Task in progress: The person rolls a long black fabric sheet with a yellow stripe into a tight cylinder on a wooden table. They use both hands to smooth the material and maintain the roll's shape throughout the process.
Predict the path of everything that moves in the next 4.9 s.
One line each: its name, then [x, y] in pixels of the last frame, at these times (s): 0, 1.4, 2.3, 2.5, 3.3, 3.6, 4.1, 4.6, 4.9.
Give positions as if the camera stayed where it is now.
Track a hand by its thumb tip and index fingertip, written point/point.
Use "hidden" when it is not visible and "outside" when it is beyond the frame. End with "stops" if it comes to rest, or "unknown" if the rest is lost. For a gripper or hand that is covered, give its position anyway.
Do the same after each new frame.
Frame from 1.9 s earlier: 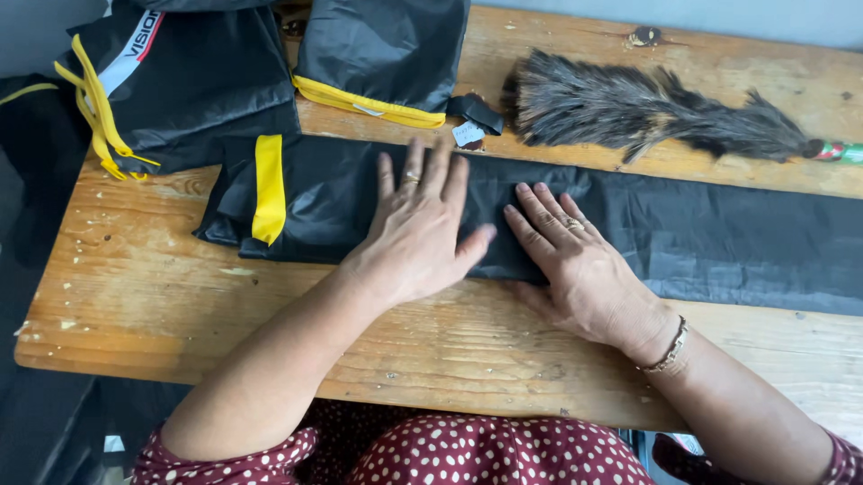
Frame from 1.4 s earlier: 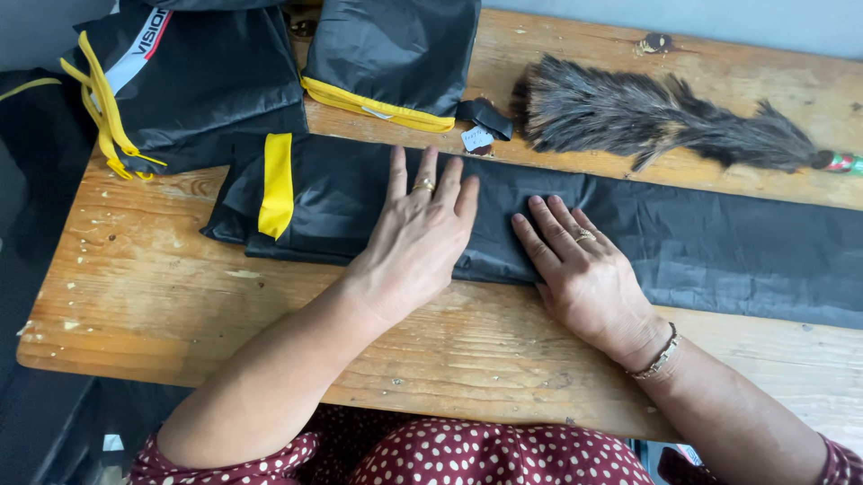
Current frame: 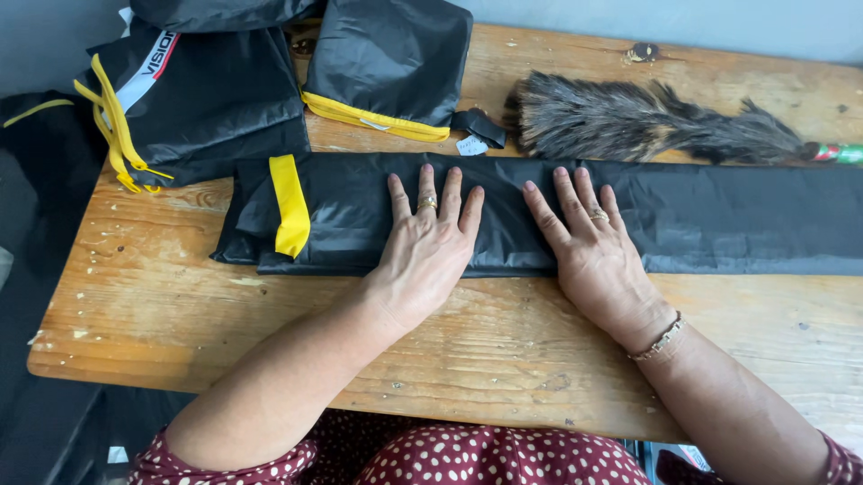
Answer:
long black fabric sheet with yellow stripe: [573, 218] [596, 216] [534, 278] [533, 247] [561, 243] [545, 246] [534, 248] [530, 249] [543, 259]
left hand: [439, 247]/[478, 190] [480, 226]/[508, 214] [451, 223]/[444, 236] [471, 216]/[466, 193] [474, 218]/[476, 193] [469, 200]/[474, 188] [466, 203]/[467, 193] [465, 200]/[457, 189] [480, 205]/[467, 208]
right hand: [577, 251]/[529, 186] [572, 246]/[545, 224] [596, 246]/[626, 230] [551, 225]/[560, 184] [468, 305]/[484, 217] [559, 214]/[588, 156] [527, 231]/[543, 170] [503, 260]/[504, 195] [548, 226]/[558, 189]

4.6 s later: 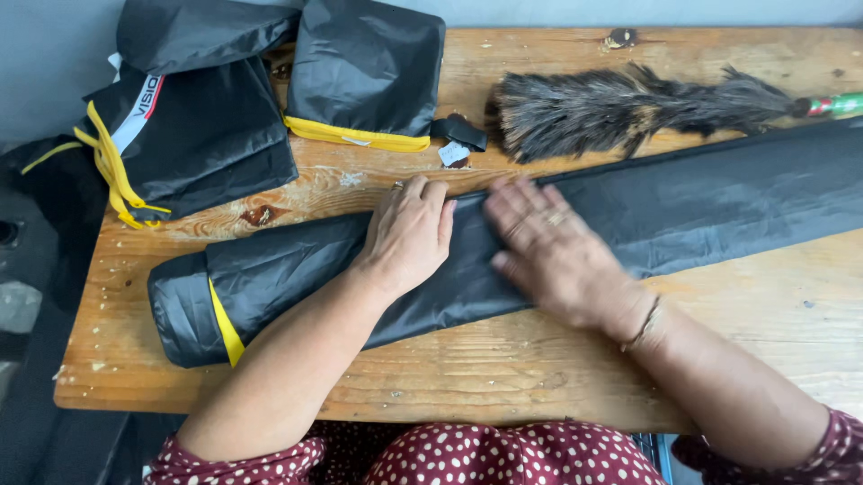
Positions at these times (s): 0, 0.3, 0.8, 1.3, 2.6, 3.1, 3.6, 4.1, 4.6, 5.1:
long black fabric sheet with yellow stripe: [519, 248] [534, 257] [549, 284] [546, 280] [583, 265] [596, 268] [589, 268] [594, 266] [607, 263] [615, 263]
left hand: [451, 206]/[443, 195] [465, 210]/[455, 212] [463, 226]/[442, 228] [447, 215]/[432, 217] [438, 211]/[405, 219] [423, 209]/[397, 205] [427, 208]/[403, 208] [425, 212]/[402, 212] [422, 215]/[398, 216] [424, 216]/[396, 218]
right hand: [493, 262]/[488, 198] [536, 224]/[543, 185] [534, 231]/[553, 226] [532, 221]/[553, 216] [575, 199]/[595, 202] [471, 314]/[454, 248] [442, 351]/[427, 273] [456, 328]/[451, 241] [519, 240]/[552, 174] [528, 227]/[561, 171]

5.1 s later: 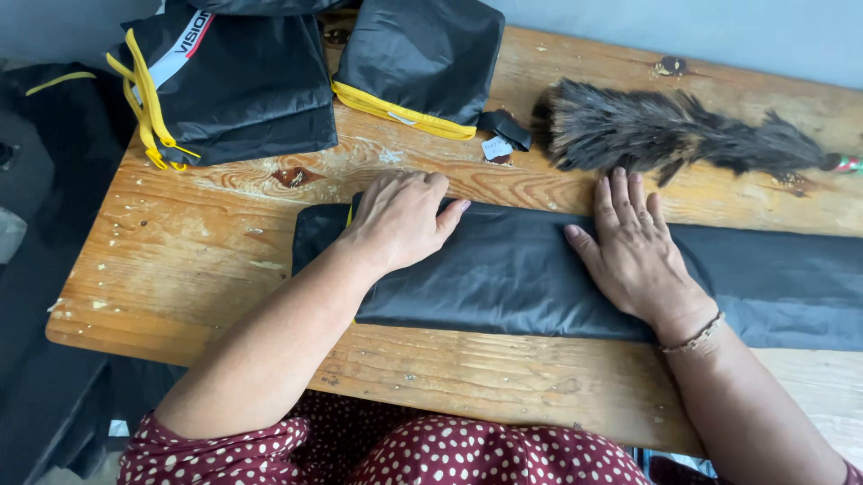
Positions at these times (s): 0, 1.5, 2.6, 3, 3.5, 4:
long black fabric sheet with yellow stripe: [647, 280] [654, 290] [665, 293] [664, 292] [567, 275] [525, 272]
left hand: [464, 204]/[433, 203] [591, 320]/[563, 226] [507, 267]/[459, 196] [599, 314]/[559, 219] [491, 275]/[450, 205] [537, 307]/[513, 225]
right hand: [563, 233]/[601, 183] [545, 258]/[577, 197] [538, 256]/[577, 196] stops

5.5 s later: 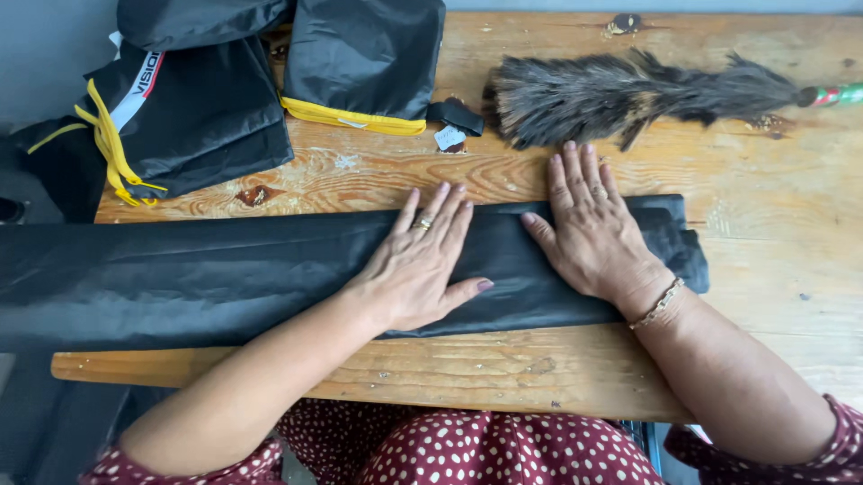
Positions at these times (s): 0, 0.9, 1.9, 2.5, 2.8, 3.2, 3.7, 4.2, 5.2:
long black fabric sheet with yellow stripe: [317, 276] [299, 270] [270, 276] [314, 270] [345, 254] [371, 250] [460, 240] [476, 235] [489, 246]
left hand: [489, 287]/[469, 205] [481, 278]/[480, 206] [438, 274]/[437, 201] [492, 272]/[473, 194] [468, 253]/[443, 186] [475, 240]/[469, 184] [492, 238]/[489, 182] [468, 226]/[457, 173] [468, 230]/[460, 179]
right hand: [518, 221]/[554, 160] [520, 225]/[551, 157] [517, 230]/[542, 162] [499, 255]/[510, 188] [544, 233]/[568, 171] [498, 259]/[493, 195] [496, 259]/[491, 197] [538, 215]/[566, 154] [503, 249]/[509, 185]

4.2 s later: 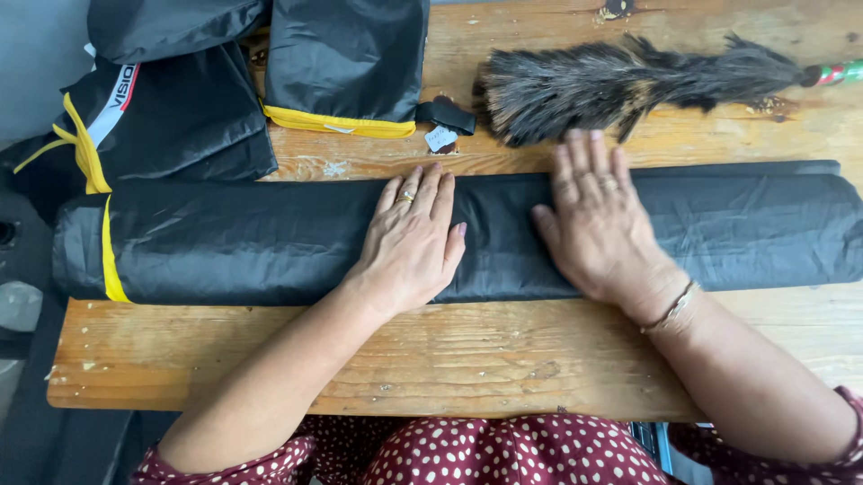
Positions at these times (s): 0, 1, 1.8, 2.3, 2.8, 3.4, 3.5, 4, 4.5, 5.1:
long black fabric sheet with yellow stripe: [472, 238] [486, 248] [485, 247] [485, 247] stops
right hand: [534, 214]/[560, 149] [501, 251]/[503, 185] [523, 210]/[550, 151] [507, 218]/[523, 156] [465, 284]/[469, 204] [459, 304]/[459, 218] [475, 274]/[484, 192] [457, 302]/[461, 216] [497, 235]/[518, 164] [498, 238]/[523, 164]

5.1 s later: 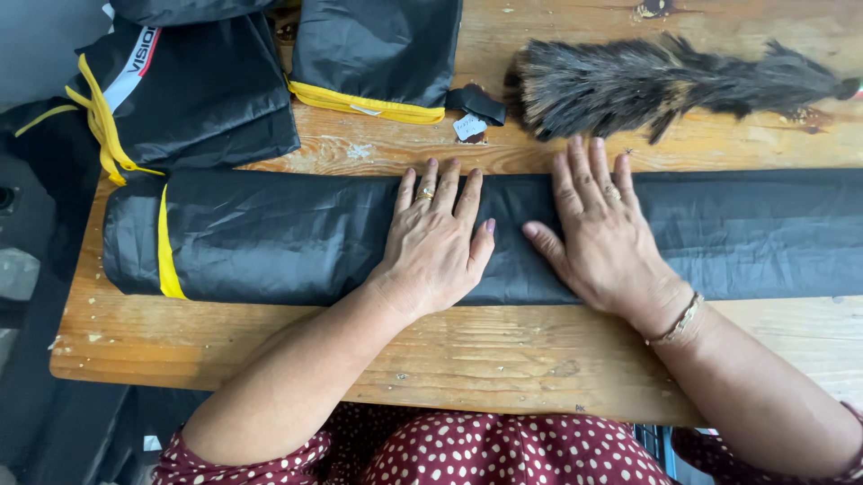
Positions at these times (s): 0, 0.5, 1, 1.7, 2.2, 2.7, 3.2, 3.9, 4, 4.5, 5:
left hand: [492, 224]/[477, 171] [490, 224]/[476, 172] [486, 227]/[477, 170] [477, 221]/[460, 166] stops
right hand: [525, 231]/[556, 157] [506, 258]/[523, 182] [492, 278]/[500, 197] [500, 253]/[519, 176] [487, 273]/[500, 189] [483, 281]/[494, 199] [490, 269]/[505, 189] [487, 281]/[499, 195] [478, 296]/[486, 207] [520, 233]/[543, 158] [517, 236]/[539, 164]

